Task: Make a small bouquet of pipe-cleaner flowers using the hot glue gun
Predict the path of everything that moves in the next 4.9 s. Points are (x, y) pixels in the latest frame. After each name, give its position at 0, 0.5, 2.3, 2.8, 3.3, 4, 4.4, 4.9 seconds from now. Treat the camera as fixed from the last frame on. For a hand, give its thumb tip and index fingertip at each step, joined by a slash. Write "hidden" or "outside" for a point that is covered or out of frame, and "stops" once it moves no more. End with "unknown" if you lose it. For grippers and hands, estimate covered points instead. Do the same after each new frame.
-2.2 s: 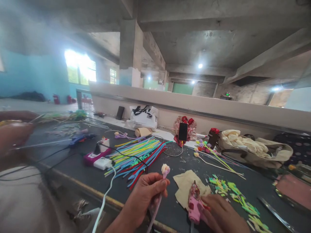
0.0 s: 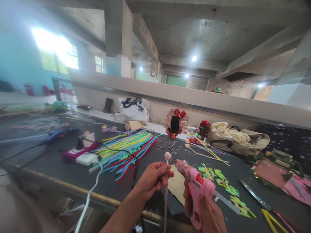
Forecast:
pipe-cleaner flower with lilac stem: (167, 186) (167, 186) (167, 183) (162, 181) (163, 180) stops
pink hot glue gun: hidden (193, 182) (190, 182) (190, 190) (185, 193) stops

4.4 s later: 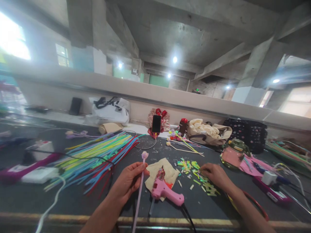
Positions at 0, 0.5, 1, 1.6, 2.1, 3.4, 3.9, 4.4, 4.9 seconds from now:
pipe-cleaner flower with lilac stem: (141, 183) (141, 182) (142, 181) (142, 181) (144, 185) (145, 196) (142, 197) (143, 199) (144, 203)
short pipe-cleaner piece: hidden hidden hidden (200, 161) (168, 166) (149, 184) (152, 180) (154, 176) (153, 181)
left hand: (147, 166)/(146, 169) (147, 165)/(147, 169) (148, 166)/(146, 171) (147, 166)/(146, 170) (149, 169)/(148, 177) (149, 184)/(148, 191) (148, 183)/(144, 196) (150, 187)/(149, 194) (152, 190)/(154, 197)
right hand: (203, 172)/(200, 174) (205, 166)/(205, 170) (202, 168)/(202, 166) (198, 161)/(198, 163) (168, 169)/(168, 169) (150, 182)/(151, 186) (156, 181)/(153, 181) (159, 176)/(157, 181) (156, 178)/(156, 183)

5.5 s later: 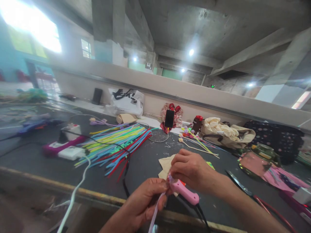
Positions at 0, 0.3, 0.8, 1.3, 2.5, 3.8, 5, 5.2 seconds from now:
pipe-cleaner flower with lilac stem: (160, 196) (160, 197) (160, 196) (155, 185) (160, 170) (151, 167) (148, 179) (156, 180)
pink hot glue gun: (180, 188) (180, 188) (180, 188) (180, 188) (180, 188) (180, 188) (176, 182) (176, 182)
left hand: (169, 186)/(170, 195) (170, 184)/(170, 196) (168, 185)/(170, 193) (159, 172)/(160, 179) (164, 172)/(162, 180) (157, 161)/(153, 168) (156, 161)/(152, 167) (165, 163)/(162, 170)
right hand: (174, 174)/(173, 179) (171, 177)/(172, 181) (173, 173)/(173, 181) (187, 164)/(179, 160) (163, 168)/(165, 175) (150, 184)/(147, 188) (181, 189)/(180, 184) (180, 195)/(178, 182)

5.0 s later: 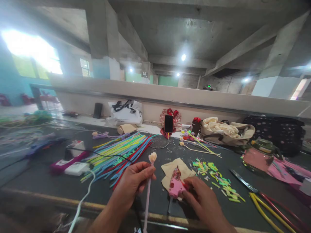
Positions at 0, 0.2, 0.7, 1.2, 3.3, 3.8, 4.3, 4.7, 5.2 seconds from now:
pipe-cleaner flower with lilac stem: (149, 186) (159, 186) (159, 192) (158, 185) (160, 183) (160, 182) (160, 183) (156, 179) (157, 180)
pink hot glue gun: (176, 186) (178, 186) (194, 176) (195, 177) hidden hidden (180, 178) (177, 183) (177, 190)
left hand: (155, 167)/(153, 174) (165, 168)/(164, 176) (169, 173)/(168, 178) (164, 167)/(161, 174) (162, 167)/(160, 171) (162, 167)/(161, 171) (163, 167)/(161, 171) (158, 163)/(156, 164) (160, 164)/(157, 166)
right hand: (184, 192)/(182, 188) (184, 199)/(181, 186) (198, 182)/(192, 177) (202, 184)/(187, 188) unknown

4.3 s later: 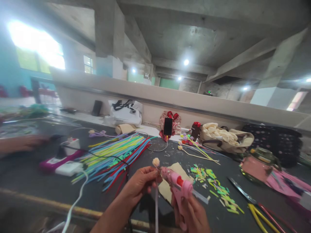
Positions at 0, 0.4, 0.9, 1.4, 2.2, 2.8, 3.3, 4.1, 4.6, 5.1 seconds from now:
pipe-cleaner flower with lilac stem: (157, 189) (153, 185) (153, 186) (153, 185) (154, 185) (154, 186) (154, 185) (159, 195) stops
pink hot glue gun: (179, 186) (175, 191) (174, 198) stops
short pipe-cleaner piece: hidden hidden hidden hidden hidden hidden (197, 160) (163, 180) (162, 183) (163, 184)
left hand: (161, 171)/(159, 176) (156, 168)/(154, 168) (158, 168)/(155, 170) (159, 169)/(156, 171) (160, 169)/(156, 171) (159, 169)/(156, 172) (160, 169)/(156, 173) (162, 180)/(161, 187) (162, 182)/(161, 189) (163, 182)/(162, 192)
right hand: (183, 199)/(173, 213) (179, 203)/(176, 190) (226, 178)/(227, 187) (220, 179)/(214, 178) (214, 177)/(208, 177) (194, 168)/(193, 164) (196, 162)/(195, 160) (163, 185)/(164, 184) (163, 184)/(163, 188) (164, 183)/(164, 190)

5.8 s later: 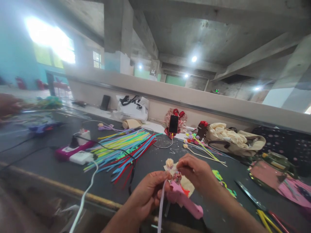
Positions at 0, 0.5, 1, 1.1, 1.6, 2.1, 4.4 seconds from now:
pipe-cleaner flower with lilac stem: (163, 191) (155, 191) (151, 192) (151, 193) (153, 193) (153, 193) (161, 181)
left hand: (170, 175)/(169, 182) (167, 173)/(169, 179) (168, 175)/(170, 182) (169, 176)/(170, 183) (172, 175)/(170, 185) (171, 176)/(169, 185) (171, 170)/(165, 177)
right hand: (179, 169)/(178, 173) (180, 161)/(178, 165) (176, 167)/(176, 170) (176, 167)/(176, 170) (177, 167)/(177, 173) (177, 166)/(174, 172) unknown

